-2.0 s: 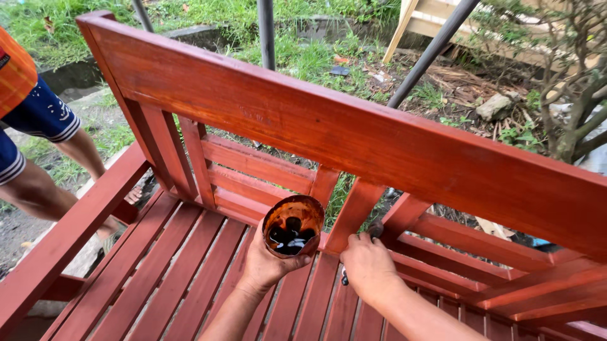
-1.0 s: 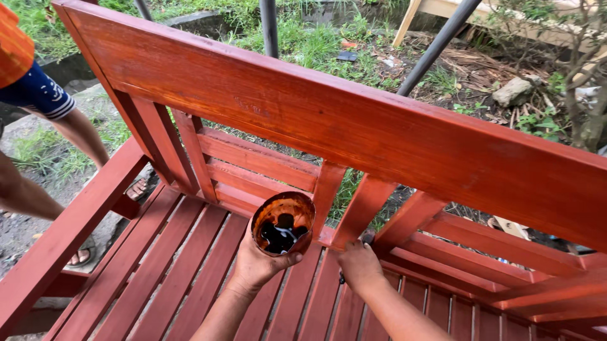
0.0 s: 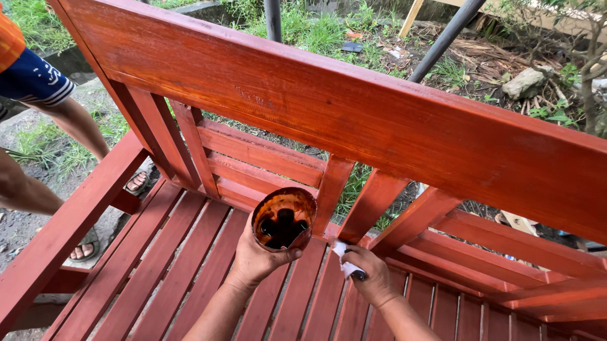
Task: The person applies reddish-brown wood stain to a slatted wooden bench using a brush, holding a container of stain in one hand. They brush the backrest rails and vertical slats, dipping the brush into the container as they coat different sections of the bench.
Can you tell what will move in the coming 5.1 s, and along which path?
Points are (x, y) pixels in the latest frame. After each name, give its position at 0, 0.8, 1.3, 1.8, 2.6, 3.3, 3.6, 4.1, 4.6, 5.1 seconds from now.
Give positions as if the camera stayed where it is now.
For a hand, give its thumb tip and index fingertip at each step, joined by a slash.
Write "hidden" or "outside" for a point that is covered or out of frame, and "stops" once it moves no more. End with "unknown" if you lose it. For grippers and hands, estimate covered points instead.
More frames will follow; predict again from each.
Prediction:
round container of wood stain: (284, 220) (297, 217) (294, 215) (290, 221) (293, 218) (284, 217) (286, 214) (279, 210) (262, 211) (257, 214)
paintbrush wrapped in white cloth: (347, 260) (453, 215) (378, 250) (359, 247) (397, 248) (430, 236) (458, 231) (397, 211) (379, 209) (338, 252)
left hand: (301, 252)/(277, 211) (313, 250)/(287, 205) (310, 248)/(285, 204) (307, 254)/(283, 211) (309, 251)/(285, 209) (299, 249)/(277, 205) (302, 248)/(278, 203) (298, 243)/(272, 200) (282, 240)/(256, 204) (276, 243)/(251, 207)
right hand: (349, 269)/(345, 259) (444, 222)/(461, 220) (383, 260)/(381, 256) (367, 260)/(361, 248) (399, 259)/(401, 255) (429, 250)/(431, 242) (450, 237)/(466, 238) (394, 217)/(408, 219) (376, 218)/(389, 217) (341, 261)/(337, 255)

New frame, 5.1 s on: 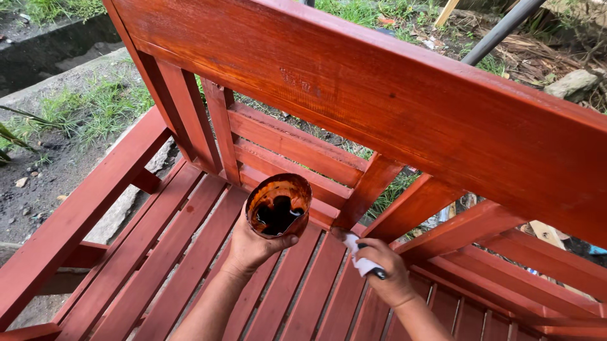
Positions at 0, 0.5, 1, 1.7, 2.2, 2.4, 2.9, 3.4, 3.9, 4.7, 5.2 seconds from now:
round container of wood stain: (278, 207) (279, 204) (295, 201) (295, 210) (294, 206) (298, 203) (314, 209) (314, 222) (294, 182) (219, 164) (214, 165)
paintbrush wrapped in white cloth: (358, 253) (367, 238) (430, 233) (349, 265) (380, 241) (416, 229) (438, 240) (324, 241) (336, 194) (290, 139) (298, 151)
left hand: (297, 239)/(272, 198) (297, 237)/(272, 195) (314, 237)/(289, 191) (313, 244)/(290, 201) (311, 241)/(289, 198) (315, 239)/(292, 193) (327, 245)/(296, 189) (328, 256)/(299, 189) (308, 218)/(288, 165) (239, 194)/(202, 155) (237, 194)/(197, 157)
right hand: (360, 262)/(357, 255) (373, 251)/(370, 242) (414, 252)/(425, 253) (350, 284)/(348, 278) (378, 253)/(378, 246) (414, 243)/(419, 238) (425, 254)/(441, 252) (330, 252)/(317, 241) (334, 217)/(339, 194) (287, 136)/(299, 136) (289, 158)/(295, 149)

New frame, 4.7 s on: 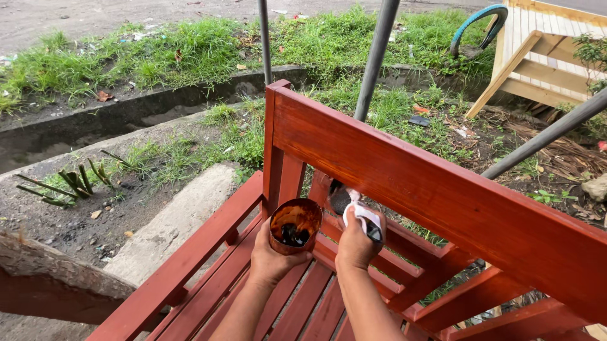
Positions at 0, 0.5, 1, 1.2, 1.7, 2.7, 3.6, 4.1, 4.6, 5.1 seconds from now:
round container of wood stain: (295, 226) (290, 227) (294, 226) (299, 227) (303, 224) (301, 218) (296, 220) (306, 218) (299, 217) (297, 216)
paintbrush wrapped in white cloth: (356, 212) (370, 226) (331, 211) (349, 217) (414, 261) (391, 221) (360, 221) (399, 249) (429, 250) (382, 229)
left hand: (310, 255)/(280, 216) (308, 255)/(276, 217) (312, 253)/(283, 214) (316, 256)/(285, 215) (319, 252)/(289, 213) (318, 248)/(286, 208) (314, 248)/(285, 209) (321, 246)/(293, 208) (317, 245)/(288, 207) (316, 245)/(286, 208)
right hand: (354, 210)/(364, 211) (362, 231)/(368, 224) (330, 222)/(327, 214) (346, 228)/(345, 216) (410, 272)/(407, 259) (392, 226)/(384, 220) (360, 235)/(362, 220) (385, 254)/(387, 247) (427, 248)/(432, 248) (377, 232)/(381, 229)

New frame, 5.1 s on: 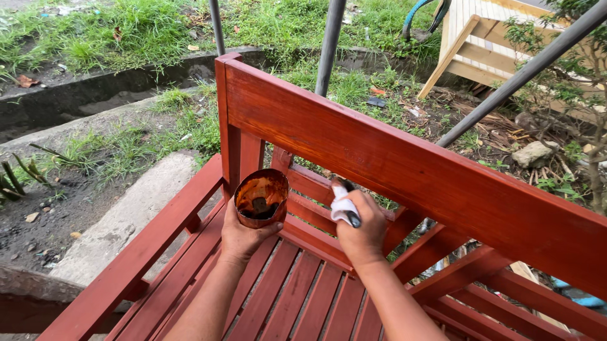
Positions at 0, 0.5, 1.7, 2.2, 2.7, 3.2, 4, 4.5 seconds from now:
paintbrush wrapped in white cloth: (343, 203) (338, 180) (310, 214) (311, 213) (293, 215) (324, 231) (350, 254) (357, 245)
right hand: (339, 206)/(343, 203) (334, 184)/(342, 177) (311, 203)/(317, 203) (308, 208)/(318, 207) (285, 228)/(289, 217) (322, 240)/(320, 222) (342, 259)/(343, 254) (355, 247)/(355, 234)

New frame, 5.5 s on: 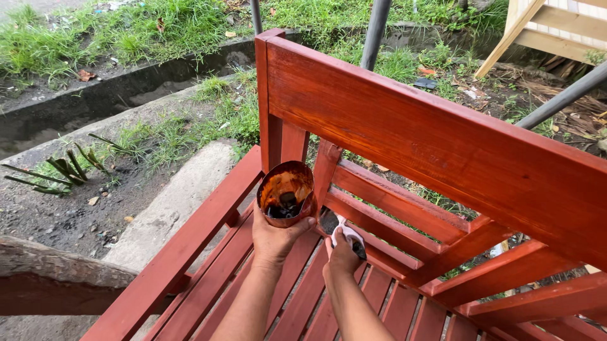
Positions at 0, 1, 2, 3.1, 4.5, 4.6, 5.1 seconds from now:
round container of wood stain: (285, 193) (293, 200) (304, 197) (303, 198) (279, 206) stops
paintbrush wrapped in white cloth: (343, 234) (324, 238) (394, 270) (399, 270) (333, 259) stops
left hand: (314, 222)/(281, 191) (319, 226)/(285, 195) (327, 228)/(294, 189) (325, 227)/(291, 191) (303, 232)/(271, 200) (303, 233)/(270, 201) (307, 234)/(274, 203)
right hand: (341, 222)/(349, 222) (321, 248)/(318, 237) (388, 277)/(389, 265) (397, 273)/(400, 267) (336, 249)/(338, 248) (341, 251)/(342, 249) (331, 253)/(335, 254)

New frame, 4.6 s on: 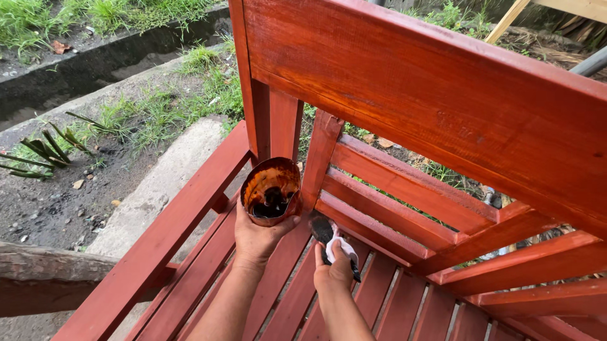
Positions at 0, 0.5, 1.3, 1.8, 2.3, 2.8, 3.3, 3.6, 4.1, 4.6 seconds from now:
round container of wood stain: (271, 191) (275, 193) (280, 193) (281, 195) (294, 193) (296, 192) (303, 192) (292, 184) (299, 204) (340, 223)
paintbrush wrapped in white cloth: (336, 247) (333, 246) (319, 246) (380, 277) (340, 254) (335, 252) (381, 278) (378, 268) (393, 252) (364, 246)
left hand: (299, 219)/(261, 184) (303, 220)/(266, 187) (307, 220)/(271, 186) (307, 224)/(272, 189) (319, 223)/(282, 187) (320, 222)/(285, 185) (327, 225)/(289, 185) (318, 215)/(280, 180) (315, 237)/(275, 192) (351, 251)/(326, 197)
right hand: (341, 235)/(342, 233) (331, 237)/(335, 238) (313, 259)/(312, 250) (375, 281)/(377, 273) (332, 263)/(334, 255) (331, 262)/(329, 247) (380, 292)/(374, 276) (378, 281)/(370, 273) (390, 264)/(388, 254) (363, 252)/(356, 243)

